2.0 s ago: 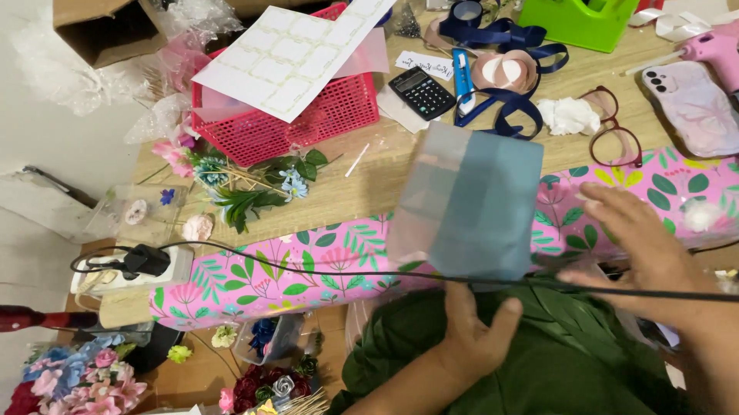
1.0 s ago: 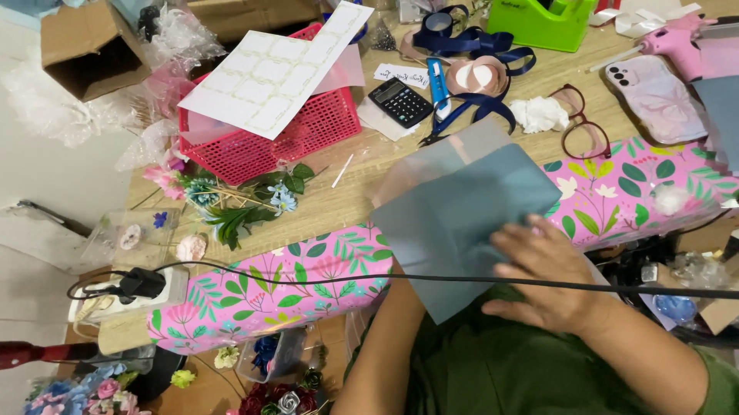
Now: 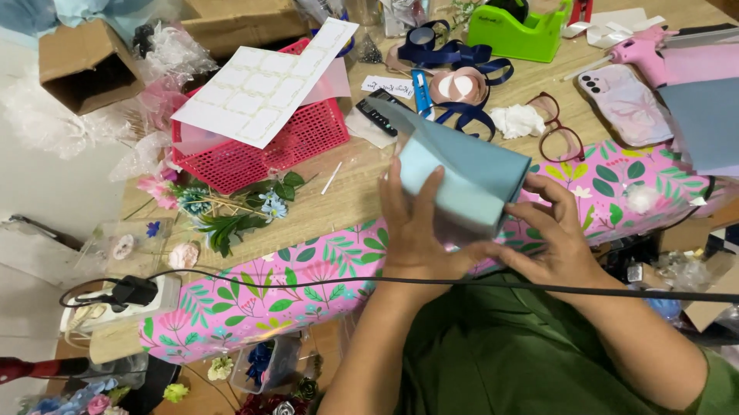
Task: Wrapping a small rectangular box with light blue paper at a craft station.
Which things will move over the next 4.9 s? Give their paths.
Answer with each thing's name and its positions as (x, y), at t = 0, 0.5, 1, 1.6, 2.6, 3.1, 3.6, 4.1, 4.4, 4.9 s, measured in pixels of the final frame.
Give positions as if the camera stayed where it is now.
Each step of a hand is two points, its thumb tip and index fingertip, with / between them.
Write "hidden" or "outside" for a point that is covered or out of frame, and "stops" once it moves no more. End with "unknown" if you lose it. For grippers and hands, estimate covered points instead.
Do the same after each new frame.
small light blue box: (453, 188) (455, 177) (447, 178) (443, 177) (419, 172) (376, 183) (317, 180) (319, 186) (324, 187) (329, 192)
translucent blue wrapping paper sheet: (468, 156) (471, 149) (471, 150) (471, 151) (515, 144) (515, 147) (462, 195) stops
left hand: (489, 240)/(435, 177) (493, 211)/(445, 161) (491, 208)/(442, 167) (489, 202)/(439, 167) (419, 199)/(377, 166) (333, 203)/(329, 179) (285, 217)/(276, 192) (294, 226)/(282, 202) (301, 229)/(286, 205) (307, 236)/(287, 212)
right hand: (498, 247)/(511, 208) (484, 240)/(496, 216) (492, 233)/(496, 221) (496, 246)/(494, 245) (599, 227)/(601, 227) (604, 227)/(604, 230) (669, 213)/(657, 214) (666, 202)/(664, 208) (648, 197)/(661, 210) (609, 205)/(632, 193)

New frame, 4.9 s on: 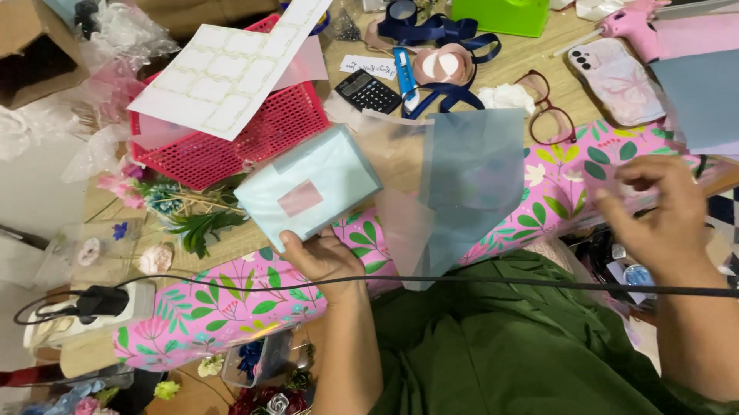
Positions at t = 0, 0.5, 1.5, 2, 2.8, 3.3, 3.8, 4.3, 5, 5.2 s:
small light blue box: (308, 187) (312, 189) (291, 191) stops
translucent blue wrapping paper sheet: (453, 184) (457, 181) (459, 183) (502, 176) (508, 214) (493, 227) (506, 238) stops
left hand: (286, 236)/(264, 209) (371, 211)/(318, 195) (339, 222)/(314, 198) (328, 223)/(297, 200) (421, 265)/(407, 228) (447, 278)/(447, 279) (484, 279)/(490, 289) stops
right hand: (601, 190)/(625, 177) (447, 263)/(431, 247) (502, 244)/(475, 246) (545, 240)/(517, 236) (567, 280)/(540, 284) (573, 280)/(559, 266) (530, 269)/(505, 244) (513, 276)/(500, 267) (510, 278)/(508, 276) (520, 278)/(516, 276)

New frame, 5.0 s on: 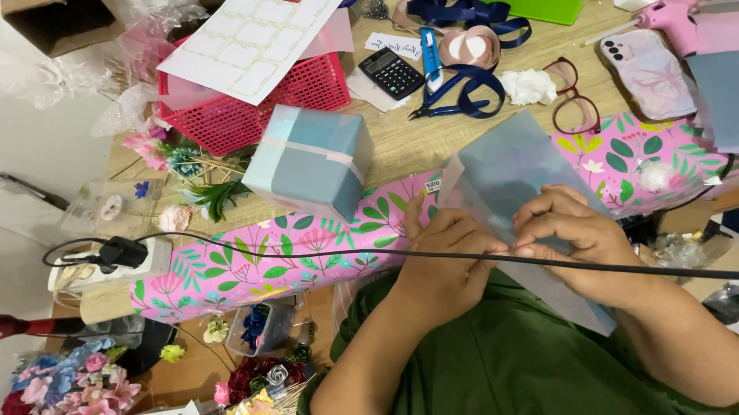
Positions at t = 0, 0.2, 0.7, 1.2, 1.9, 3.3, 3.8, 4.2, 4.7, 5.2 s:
translucent blue wrapping paper sheet: (522, 207) (522, 206) (524, 212) (520, 208) (496, 205) (465, 182) (498, 184) (518, 178) (520, 181) (475, 182)
left hand: (496, 250)/(499, 256) (498, 250)/(500, 257) (467, 241)/(466, 247) (464, 248)/(468, 251) (444, 242)/(452, 244) (481, 234)/(497, 204) (486, 231)/(510, 211) (480, 231)/(515, 223) (480, 234)/(509, 225) (417, 222)/(442, 196)
right hand: (520, 252)/(517, 250) (529, 253)/(525, 251) (719, 175)/(709, 174) (661, 173)/(679, 169) (550, 265)/(541, 194) (508, 255)/(495, 194) (519, 256)/(511, 192) (520, 260)/(510, 195) (513, 270)/(497, 202) (531, 253)/(523, 192)

